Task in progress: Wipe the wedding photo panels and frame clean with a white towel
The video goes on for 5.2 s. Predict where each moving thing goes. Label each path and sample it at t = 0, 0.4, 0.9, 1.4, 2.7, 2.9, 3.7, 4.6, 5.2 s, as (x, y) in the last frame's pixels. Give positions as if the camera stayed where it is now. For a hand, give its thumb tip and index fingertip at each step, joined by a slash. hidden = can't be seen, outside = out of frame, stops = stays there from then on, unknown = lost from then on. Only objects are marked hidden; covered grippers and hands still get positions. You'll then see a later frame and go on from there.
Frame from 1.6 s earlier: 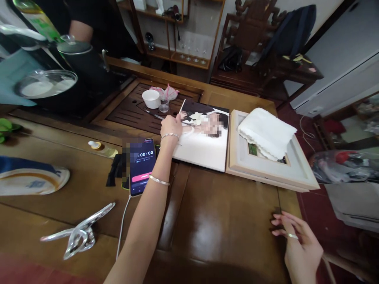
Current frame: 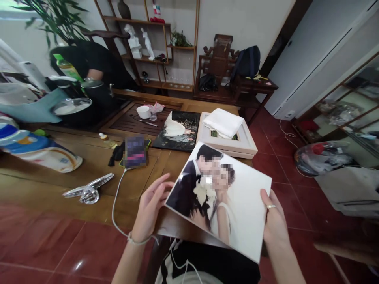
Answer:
white wedding portrait photo panel: (220, 199) (211, 195) (208, 188) stops
folded white towel: (223, 123) (223, 123) (223, 123) (223, 123) (225, 125) (226, 129) (285, 163) (238, 184) (236, 183)
left hand: (166, 185)/(170, 175) (181, 196)/(174, 187) (181, 192)/(174, 186) (182, 190)/(175, 185) (179, 191)/(173, 181) (179, 190)/(173, 181) (195, 188)/(187, 167) (195, 196)/(194, 174) (189, 188)/(188, 170)
right hand: (258, 188)/(257, 185) (235, 176)/(236, 175) (233, 170)/(237, 177) (231, 167)/(236, 170) (221, 114)/(219, 113) (224, 117)/(220, 115) (291, 165)/(286, 154) (229, 201)/(224, 193) (234, 200)/(225, 193)

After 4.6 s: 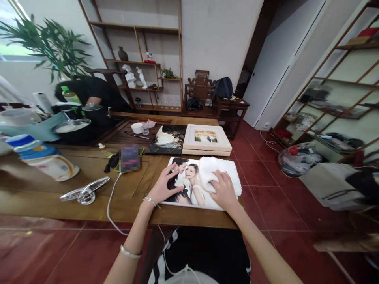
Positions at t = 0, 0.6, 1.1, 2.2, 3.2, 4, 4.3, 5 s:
folded white towel: (220, 176) (217, 174) (214, 169) (213, 170) (217, 191) (212, 173) (212, 201) (205, 173)
left hand: (183, 187)/(181, 169) (177, 181)/(177, 167) (179, 182)/(179, 167) (179, 181)/(179, 167) (179, 181)/(178, 170) (173, 176)/(177, 170) stops
right hand: (212, 189)/(208, 184) (216, 186)/(208, 182) (209, 182)/(202, 179) (208, 183)/(202, 181) (209, 211)/(202, 208) (204, 187)/(198, 182) (204, 224)/(199, 223) (196, 189)/(190, 183)

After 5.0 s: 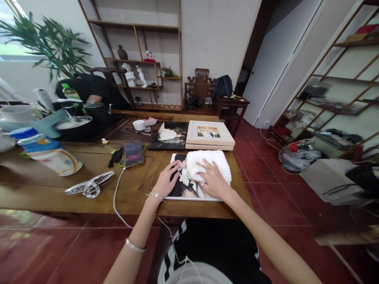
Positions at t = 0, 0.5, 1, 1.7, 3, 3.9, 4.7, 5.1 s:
folded white towel: (208, 167) (210, 174) (204, 183) (216, 162) (215, 192) (204, 190) (201, 169) (220, 174)
right hand: (201, 183)/(194, 177) (201, 187)/(196, 181) (195, 203)/(190, 199) (205, 170)/(202, 165) (206, 209)/(200, 209) (190, 206)/(187, 203) (190, 184)/(186, 180) (213, 188)/(209, 188)

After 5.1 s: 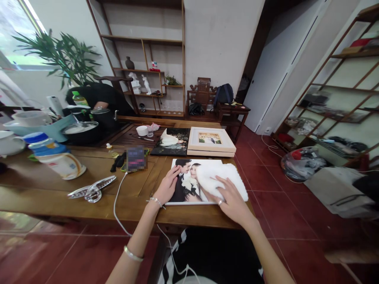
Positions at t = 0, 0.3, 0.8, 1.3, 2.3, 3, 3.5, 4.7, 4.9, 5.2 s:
folded white towel: (221, 181) (203, 179) (213, 195) (189, 163) (217, 203) (217, 174) (215, 183) (211, 175) (211, 165) (212, 188)
left hand: (177, 177)/(183, 169) (175, 172)/(179, 165) (184, 179)/(186, 170) (186, 183)/(186, 173) (186, 182)/(185, 170) (186, 183)/(186, 170) (186, 183)/(186, 170) (182, 179)/(185, 170) (182, 178)/(185, 170) (180, 178)/(185, 169)
right hand: (214, 195)/(210, 195) (191, 196)/(187, 191) (209, 213)/(205, 213) (180, 166)/(180, 166) (214, 223)/(209, 224) (211, 187)/(207, 184) (206, 198)/(204, 194) (200, 182)/(197, 177) (200, 171)/(197, 167) (203, 206)/(199, 202)

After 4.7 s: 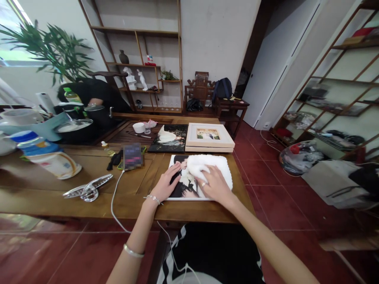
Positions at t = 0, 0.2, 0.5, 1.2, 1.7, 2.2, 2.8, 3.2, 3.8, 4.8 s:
folded white towel: (210, 171) (209, 161) (211, 184) (203, 161) (207, 198) (203, 163) (213, 184) (200, 177) (214, 170) (230, 166)
right hand: (199, 178)/(196, 173) (199, 167)/(195, 163) (202, 202)/(198, 199) (191, 170)/(190, 167) (200, 221)/(195, 218) (192, 170)/(190, 168) (203, 195)/(200, 190) (191, 197)/(186, 192) (205, 177)/(202, 175) (230, 174)/(219, 173)

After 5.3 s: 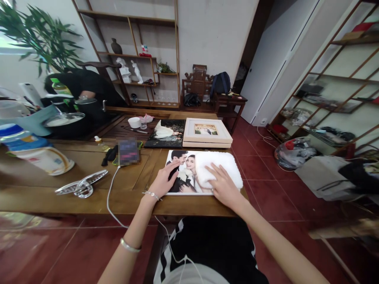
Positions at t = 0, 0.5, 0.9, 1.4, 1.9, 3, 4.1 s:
folded white towel: (219, 170) (216, 166) (215, 172) (210, 171) (211, 183) (207, 195) (204, 193)
right hand: (216, 187)/(206, 185) (214, 182)/(204, 178) (214, 190)/(205, 188) (206, 189)/(197, 184) (206, 205)/(199, 203) (198, 222)/(195, 220) (195, 216)/(189, 213)

